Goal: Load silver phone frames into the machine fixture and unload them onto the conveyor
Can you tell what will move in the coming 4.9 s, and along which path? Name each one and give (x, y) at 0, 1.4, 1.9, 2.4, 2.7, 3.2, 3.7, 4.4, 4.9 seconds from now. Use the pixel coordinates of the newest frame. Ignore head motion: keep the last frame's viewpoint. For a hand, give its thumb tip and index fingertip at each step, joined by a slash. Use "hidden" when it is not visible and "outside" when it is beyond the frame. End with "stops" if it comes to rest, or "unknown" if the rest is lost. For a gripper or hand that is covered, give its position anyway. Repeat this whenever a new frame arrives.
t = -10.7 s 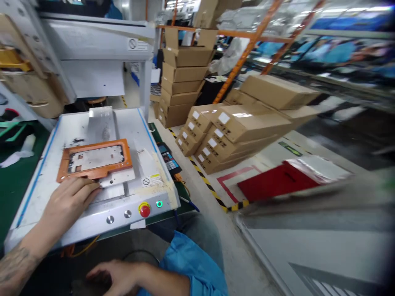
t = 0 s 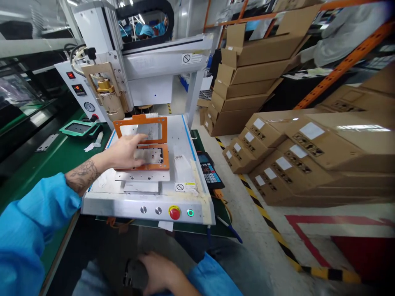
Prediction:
orange hinged fixture: (142, 145) (148, 157) (147, 139) stops
silver phone frame: (146, 156) hidden outside stops
silver phone frame: (136, 274) (132, 140) stops
silver phone frame: hidden hidden outside outside outside (1, 274) (51, 212) (141, 256) (141, 262)
silver phone frame: hidden hidden hidden outside outside outside (22, 259) stops
right hand: outside/(134, 262) (150, 155)/(148, 152) unknown

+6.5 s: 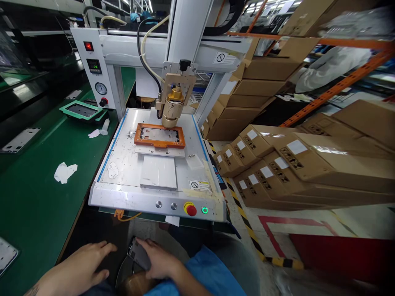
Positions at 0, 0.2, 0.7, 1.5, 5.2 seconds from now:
silver phone frame: (139, 253) (140, 253) (140, 254) (140, 254) (156, 126)
silver phone frame: (6, 255) (6, 255) (6, 255) (6, 255) outside
left hand: (104, 271)/(117, 248) (103, 271)/(117, 248) (103, 272)/(117, 248) (104, 270)/(117, 247) outside

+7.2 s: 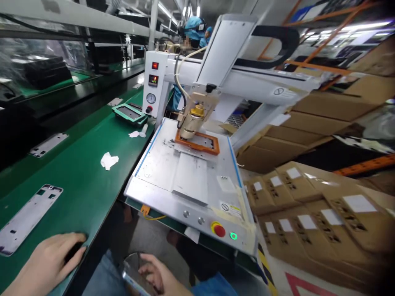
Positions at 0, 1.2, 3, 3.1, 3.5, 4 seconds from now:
silver phone frame: (138, 277) (139, 262) stops
right hand: outside/(140, 256) (146, 293)/(141, 250) stops

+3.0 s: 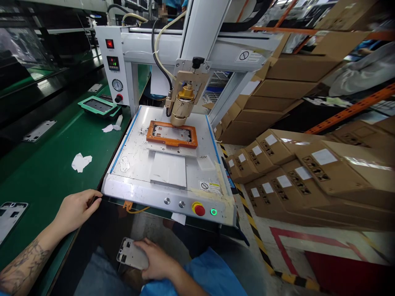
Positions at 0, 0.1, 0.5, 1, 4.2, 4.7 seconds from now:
silver phone frame: (133, 254) (133, 254) (133, 254) (134, 255) (171, 149) hidden
right hand: (142, 282)/(133, 244) (142, 282)/(133, 244) (143, 281)/(133, 244) (143, 282)/(133, 244) (217, 206)/(213, 201) unknown

